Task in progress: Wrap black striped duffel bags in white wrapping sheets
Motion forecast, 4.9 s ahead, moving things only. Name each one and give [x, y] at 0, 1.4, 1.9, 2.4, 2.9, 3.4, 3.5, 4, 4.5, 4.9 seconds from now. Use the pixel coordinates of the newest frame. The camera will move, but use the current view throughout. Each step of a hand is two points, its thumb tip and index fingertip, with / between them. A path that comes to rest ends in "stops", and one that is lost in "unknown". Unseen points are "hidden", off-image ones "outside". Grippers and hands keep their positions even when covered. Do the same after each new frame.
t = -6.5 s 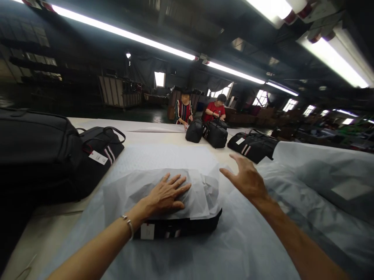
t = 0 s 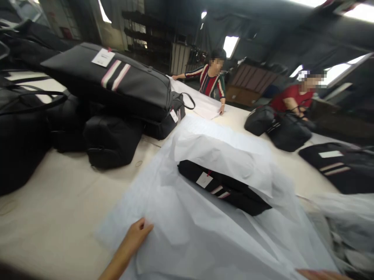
white wrapping sheet: [210, 198] [242, 174] [223, 163] [223, 161] [219, 166] [218, 165] [219, 163] [229, 170] [231, 169] [235, 169]

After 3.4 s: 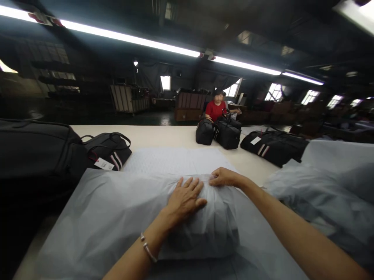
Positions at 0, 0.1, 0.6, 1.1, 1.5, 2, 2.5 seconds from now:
white wrapping sheet: [167, 218] [166, 214] [179, 220] [182, 215] [188, 211] [196, 212] [198, 208]
left hand: [207, 201]/[204, 184] [204, 197]/[202, 181] [199, 191]/[199, 178] [199, 192]/[199, 179] stops
right hand: [211, 182]/[213, 182] [218, 183]/[214, 173] [276, 221]/[273, 229] [270, 193]/[262, 198] unknown

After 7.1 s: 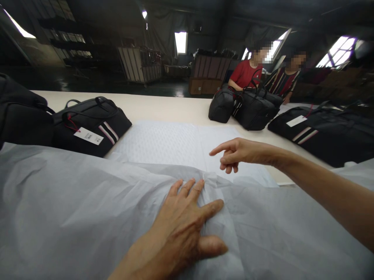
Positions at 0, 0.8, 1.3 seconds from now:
white wrapping sheet: [167, 222] [173, 221] [176, 224]
left hand: [226, 252]/[222, 203] [221, 249]/[221, 192] [222, 247]/[216, 206]
right hand: [220, 170]/[209, 160] [240, 211]/[213, 184] [236, 200]/[209, 185]

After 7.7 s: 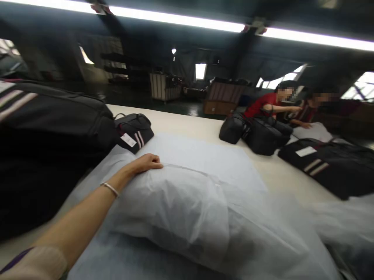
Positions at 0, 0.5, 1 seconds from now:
white wrapping sheet: [190, 218] [163, 204] [157, 198]

